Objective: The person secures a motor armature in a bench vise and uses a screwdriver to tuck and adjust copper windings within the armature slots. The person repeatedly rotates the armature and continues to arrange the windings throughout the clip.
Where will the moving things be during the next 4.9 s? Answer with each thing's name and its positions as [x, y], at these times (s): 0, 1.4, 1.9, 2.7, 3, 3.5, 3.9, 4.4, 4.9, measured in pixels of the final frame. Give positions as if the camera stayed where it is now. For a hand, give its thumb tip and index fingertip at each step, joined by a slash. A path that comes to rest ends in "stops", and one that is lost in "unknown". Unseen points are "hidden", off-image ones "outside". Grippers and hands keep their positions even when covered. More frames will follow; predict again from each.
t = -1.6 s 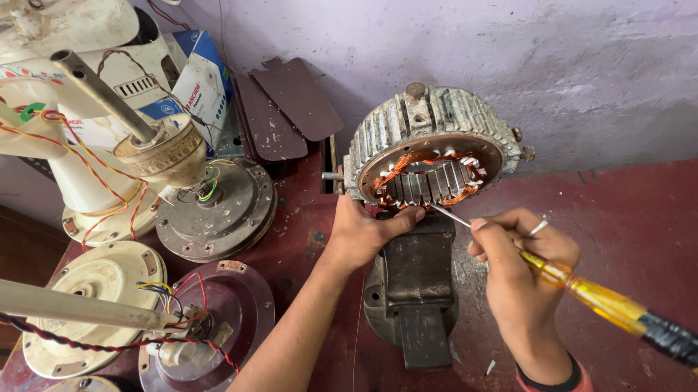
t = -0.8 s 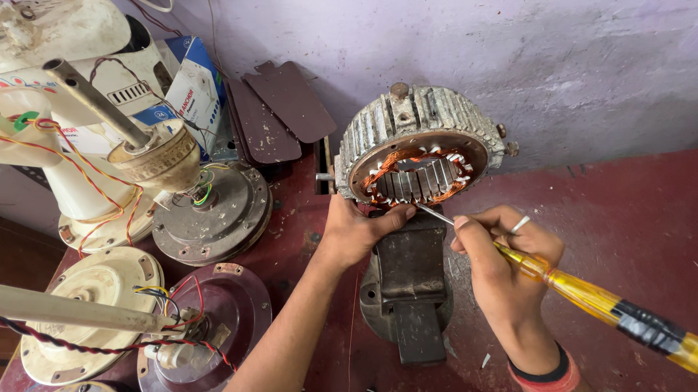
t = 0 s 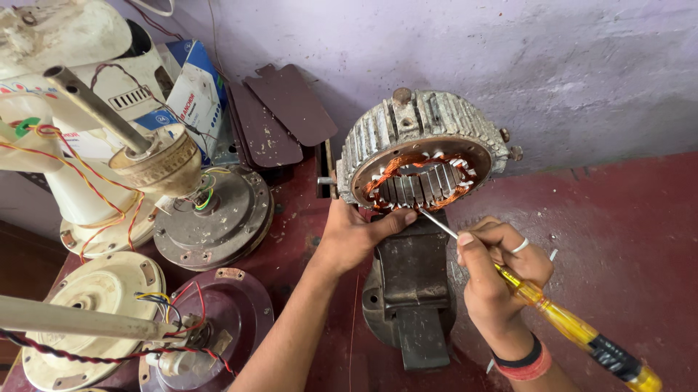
yellow-handled screwdriver with black tape: [538, 299] [449, 313] [524, 290] [525, 285] [550, 266] [474, 302] [452, 325] [466, 319] [451, 324]
left hand: [412, 216]/[404, 184] [405, 219]/[390, 169] [406, 220]/[392, 171] [403, 217]/[389, 169] [401, 212]/[390, 171] [405, 215]/[394, 177] [410, 219]/[399, 176] [407, 215]/[401, 180] [409, 218]/[403, 182]
right hand: [468, 235]/[468, 248] [409, 247]/[415, 239] [436, 239]/[437, 224] [438, 240]/[437, 233] [447, 233]/[446, 220] [422, 248]/[424, 236] [420, 254]/[424, 253] [422, 250]/[427, 246] [419, 250]/[423, 254]

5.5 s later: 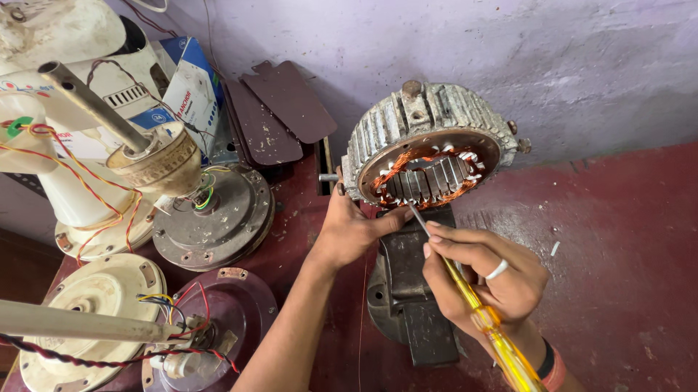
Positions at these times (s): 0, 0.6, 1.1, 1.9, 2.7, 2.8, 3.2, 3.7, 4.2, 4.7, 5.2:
yellow-handled screwdriver with black tape: [485, 318] [460, 305] [540, 295] [515, 305] [533, 292] [532, 292] [529, 293] [532, 296] [523, 300] [464, 298] [460, 289]
left hand: [407, 216]/[400, 173] [404, 215]/[393, 169] [410, 217]/[397, 171] [409, 214]/[398, 172] [417, 211]/[407, 178] [417, 209]/[406, 176] [420, 208]/[412, 180] [425, 209]/[418, 177] [423, 211]/[413, 180] [419, 211]/[411, 182] [419, 209]/[407, 173]
right hand: [435, 242]/[439, 241] [415, 231]/[422, 236] [451, 230]/[457, 228] [444, 236]/[453, 243] [455, 231]/[458, 226] [454, 233]/[459, 227] [455, 231]/[462, 231] [457, 233]/[465, 234] [455, 230]/[462, 232] [433, 224]/[438, 225] [429, 225]/[431, 212]

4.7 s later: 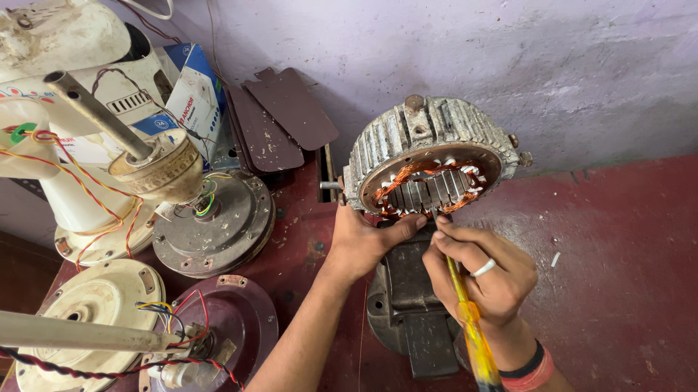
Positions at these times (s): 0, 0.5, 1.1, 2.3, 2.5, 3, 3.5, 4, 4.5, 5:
yellow-handled screwdriver with black tape: [468, 311] [463, 302] [460, 294] [463, 300] [470, 300] [484, 316] [498, 320] [500, 318] [485, 326] [466, 303]
right hand: [436, 235]/[441, 237] [432, 236]/[435, 224] [429, 231]/[435, 227] [439, 237]/[448, 239] [439, 236]/[449, 243] [447, 254]/[458, 260] [455, 252]/[466, 258] [455, 250]/[466, 260] [449, 253]/[456, 263] [434, 235]/[441, 238]

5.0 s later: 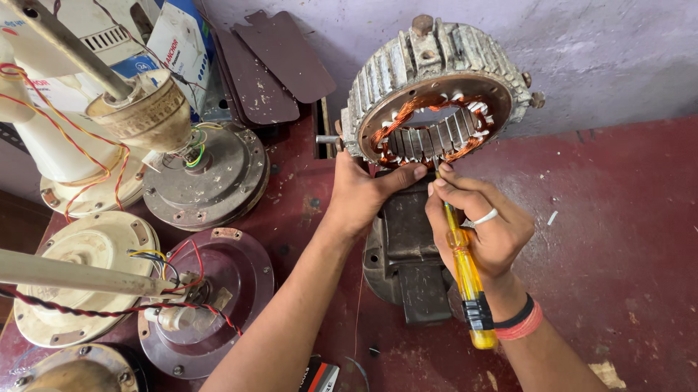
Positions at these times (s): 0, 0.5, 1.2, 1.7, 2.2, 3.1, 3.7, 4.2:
yellow-handled screwdriver with black tape: [461, 250] [466, 254] [406, 18] [359, 70] [360, 76] [424, 129] [554, 237] [566, 221]
right hand: [433, 183]/[440, 184] [436, 187]/[444, 190] [509, 73]/[483, 77] [509, 47]/[495, 56] [501, 44]/[491, 54] outside [463, 195]/[471, 192] [471, 194]/[480, 195]

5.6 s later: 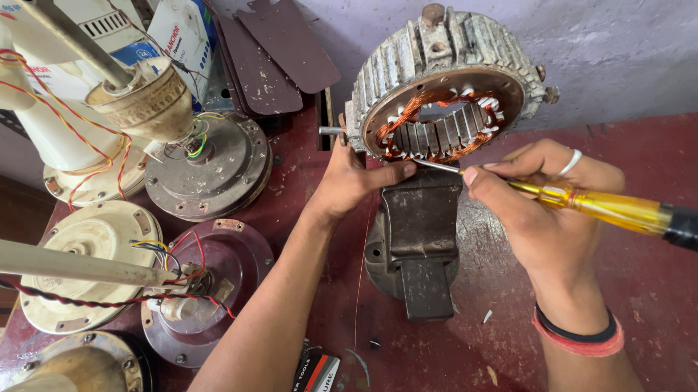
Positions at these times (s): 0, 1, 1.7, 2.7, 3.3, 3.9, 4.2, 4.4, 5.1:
yellow-handled screwdriver with black tape: [569, 198] [564, 215] [558, 220] [461, 241] [457, 228] [469, 246] [470, 240] [469, 239] [462, 236]
left hand: [415, 172]/[405, 124] [422, 163]/[416, 128] [430, 166]/[422, 133] [425, 163]/[420, 135] [426, 161]/[419, 124] [428, 164]/[416, 119] stops
right hand: [476, 169]/[492, 183] [477, 169]/[495, 173] [477, 169]/[495, 174] [435, 179]/[444, 184] [432, 168]/[442, 170] [442, 185]/[451, 190] [437, 182]/[448, 185] [435, 181]/[448, 184] [437, 174]/[448, 180]

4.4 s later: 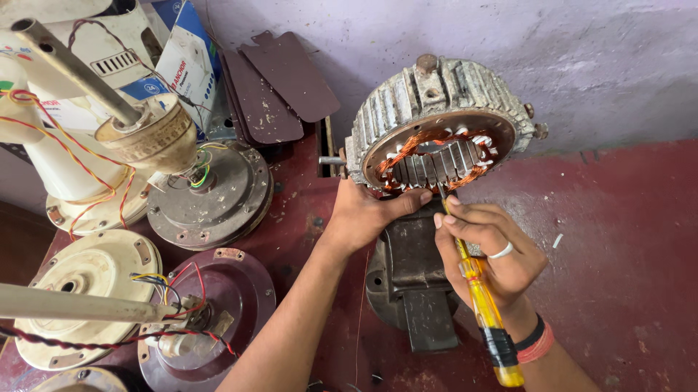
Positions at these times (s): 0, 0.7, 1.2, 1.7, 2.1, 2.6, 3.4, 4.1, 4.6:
yellow-handled screwdriver with black tape: [473, 278] [466, 275] [463, 276] [469, 276] [467, 278] [472, 283] [479, 301] [479, 291] [476, 283]
right hand: [438, 218]/[451, 223] [439, 211]/[450, 219] [436, 213]/[446, 219] [440, 209]/[450, 220] [440, 209]/[452, 218] [440, 214]/[453, 228] [445, 228]/[457, 241] [446, 222]/[458, 235] [446, 214]/[458, 224]

